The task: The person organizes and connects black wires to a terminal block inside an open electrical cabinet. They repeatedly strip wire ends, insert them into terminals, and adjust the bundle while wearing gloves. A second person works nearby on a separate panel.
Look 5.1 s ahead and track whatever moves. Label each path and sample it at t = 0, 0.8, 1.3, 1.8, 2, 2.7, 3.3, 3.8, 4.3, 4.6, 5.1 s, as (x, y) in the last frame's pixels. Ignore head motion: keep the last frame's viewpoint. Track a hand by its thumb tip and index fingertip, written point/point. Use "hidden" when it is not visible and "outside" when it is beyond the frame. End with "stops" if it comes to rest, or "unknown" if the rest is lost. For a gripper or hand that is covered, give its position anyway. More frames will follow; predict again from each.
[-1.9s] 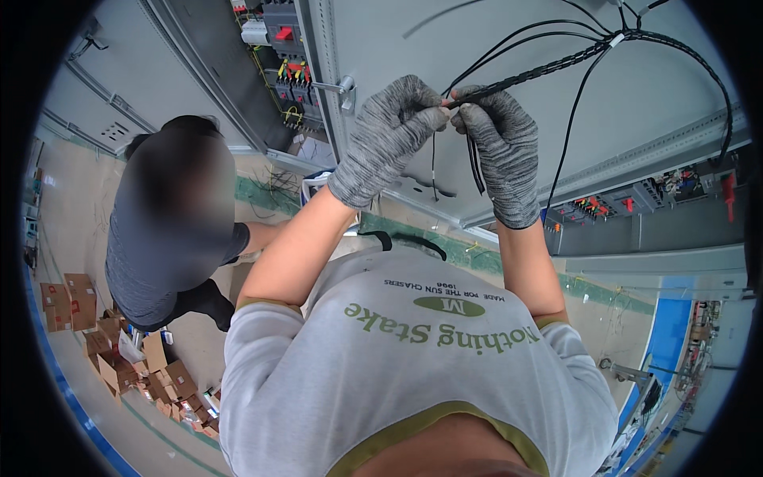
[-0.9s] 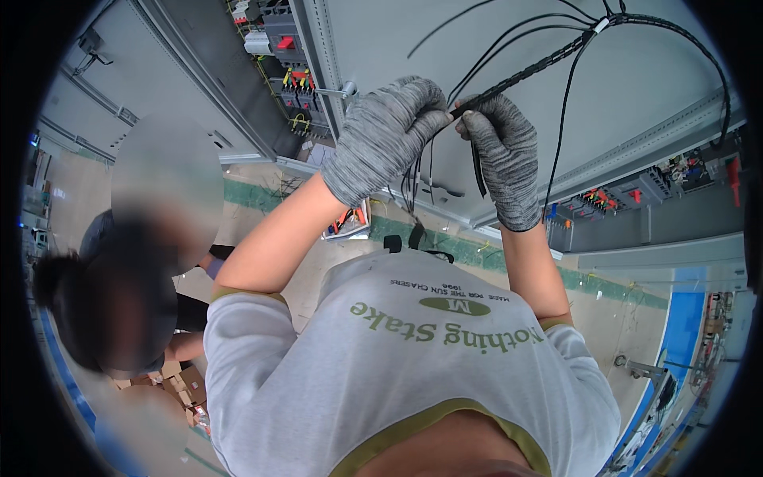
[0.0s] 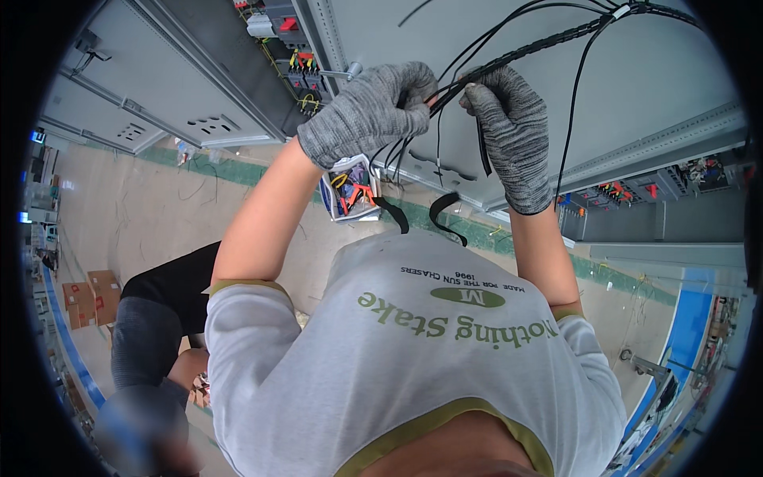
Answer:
black spiral-wrapped wire bundle: (551, 41) (556, 44) (545, 44) (525, 30) (524, 25) (533, 10) (564, 8) (547, 6) (564, 21) (563, 30) (556, 18)
left hand: (421, 109)/(418, 103) (323, 156)/(318, 150) (329, 177)/(323, 165) (329, 205)/(328, 199) (334, 214)/(331, 211) (335, 224)/(337, 214) (291, 247)/(291, 240) (472, 99)/(454, 72) (500, 80)/(507, 79) (496, 85)/(501, 84) (460, 64)/(446, 51)
right hand: (472, 87)/(466, 86) (472, 82)/(467, 82) (466, 73)/(455, 63) (468, 57)/(454, 50) (476, 56)/(462, 49) (505, 51)/(490, 45) (530, 40)/(515, 32) (493, 60)/(476, 56) (508, 91)/(503, 95) (497, 95)/(491, 103) (480, 59)/(461, 65)

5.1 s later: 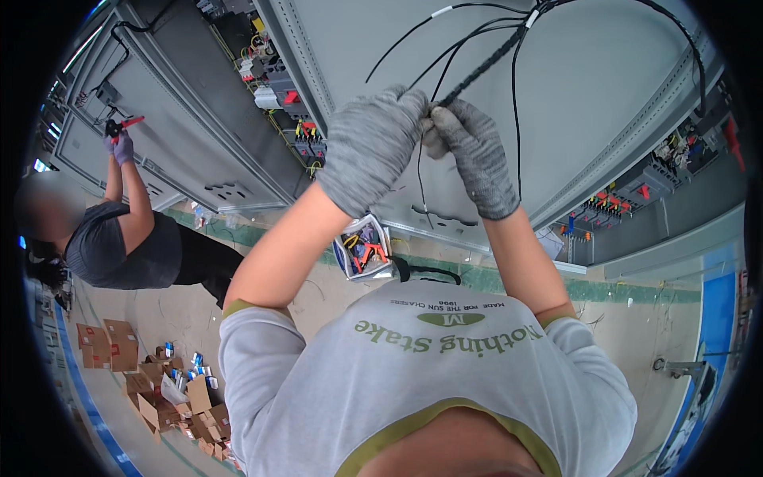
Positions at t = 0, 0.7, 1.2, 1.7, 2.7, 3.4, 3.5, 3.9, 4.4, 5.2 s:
black spiral-wrapped wire bundle: (491, 61) (495, 63) (489, 6) outside outside outside outside outside outside outside
left hand: (423, 121)/(411, 112) (417, 129)/(427, 124) (384, 66)/(380, 57) outside outside outside outside outside outside outside
right hand: (438, 114)/(426, 121) (408, 136)/(399, 133) (549, 88)/(556, 70) outside outside outside outside outside outside outside

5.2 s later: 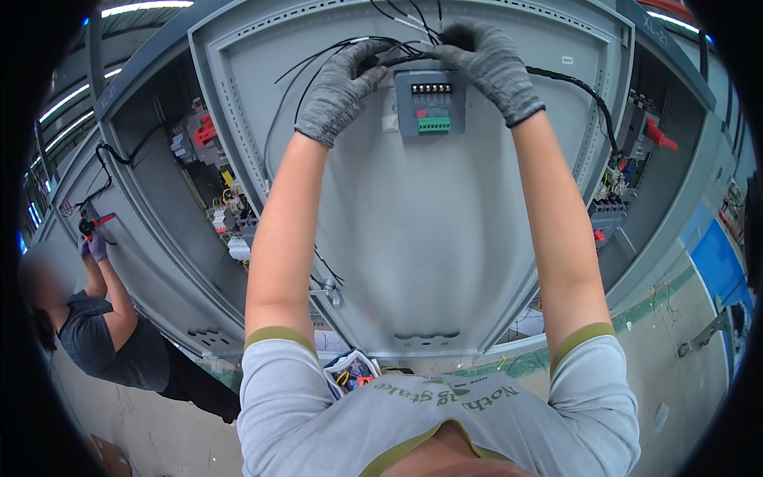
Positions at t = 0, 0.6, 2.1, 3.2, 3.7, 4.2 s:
black spiral-wrapped wire bundle: (417, 56) (428, 51) (422, 54) (421, 51) (404, 67) (398, 76)
left hand: (380, 71)/(383, 48) (416, 55)/(414, 39) (412, 46)/(408, 49) (416, 28)/(414, 31) (263, 69)/(270, 64) (168, 108)/(181, 95)
right hand: (434, 49)/(445, 39) (442, 53)/(447, 43) (424, 40)/(429, 46) stops

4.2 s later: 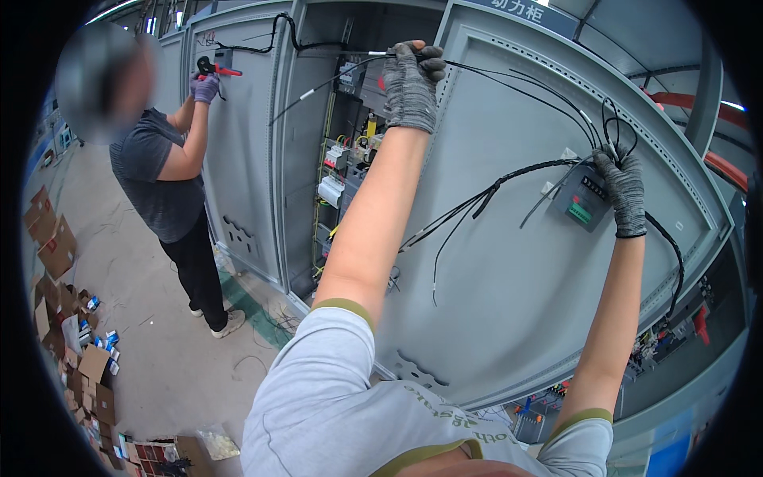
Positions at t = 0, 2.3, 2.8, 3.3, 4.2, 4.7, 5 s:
black spiral-wrapped wire bundle: (578, 162) hidden (598, 173) (594, 168) (607, 168) stops

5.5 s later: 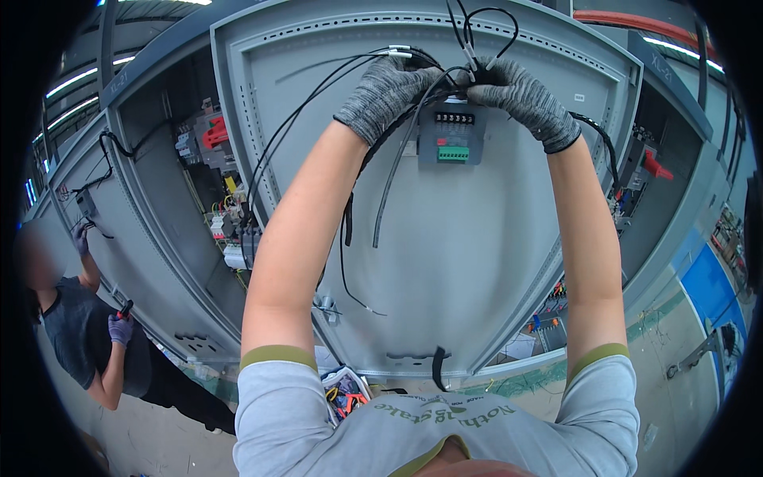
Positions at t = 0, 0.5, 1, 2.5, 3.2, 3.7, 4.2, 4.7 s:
black spiral-wrapped wire bundle: (453, 91) (439, 88) (441, 87) (450, 80) (437, 90) (434, 93) (454, 93) (449, 93)
left hand: (440, 73)/(436, 74) (438, 72)/(433, 72) (437, 69)/(434, 67) (450, 81)/(444, 73) (440, 84)/(420, 83) (417, 94)/(416, 87) (414, 91)/(412, 78) (415, 89)/(415, 75)
right hand: (467, 92)/(460, 82) (440, 81)/(451, 80) (445, 78)/(450, 80) (445, 72)/(441, 71) (450, 82)/(445, 75) (439, 85)/(454, 71) (487, 94)/(487, 89) (480, 92)/(475, 85)

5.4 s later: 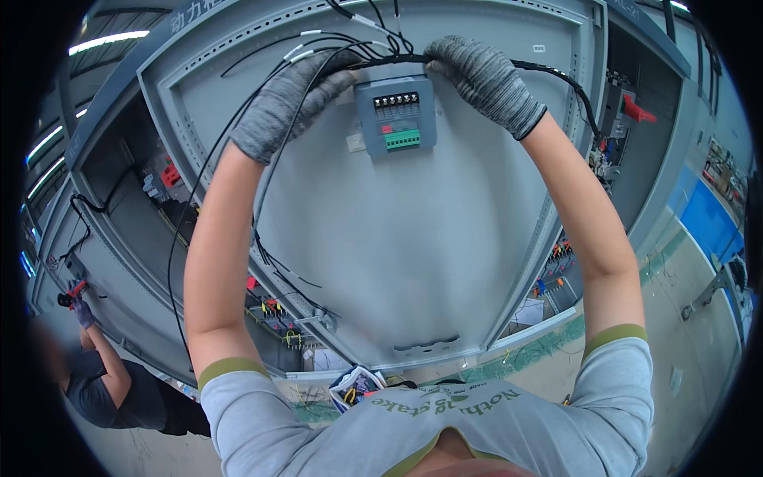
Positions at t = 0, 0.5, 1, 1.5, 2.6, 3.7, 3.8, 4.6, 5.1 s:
black spiral-wrapped wire bundle: (396, 58) (390, 64) (385, 69) (396, 64) (392, 68) (385, 74) (385, 74) (370, 78) (347, 80)
left hand: (352, 72)/(351, 64) (354, 75)/(351, 65) (356, 76)/(356, 68) (348, 77)/(351, 66) (354, 81)/(356, 72) (359, 81)/(356, 67) (360, 80)/(356, 67) (341, 91)/(343, 84) (342, 86)/(341, 73)
right hand: (433, 65)/(432, 55) (412, 64)/(414, 56) (416, 65)/(418, 60) (518, 72)/(519, 60) (422, 68)/(422, 59) (414, 69)/(416, 56) (413, 68)/(414, 56) (393, 80)/(392, 68) (372, 71)/(373, 70)

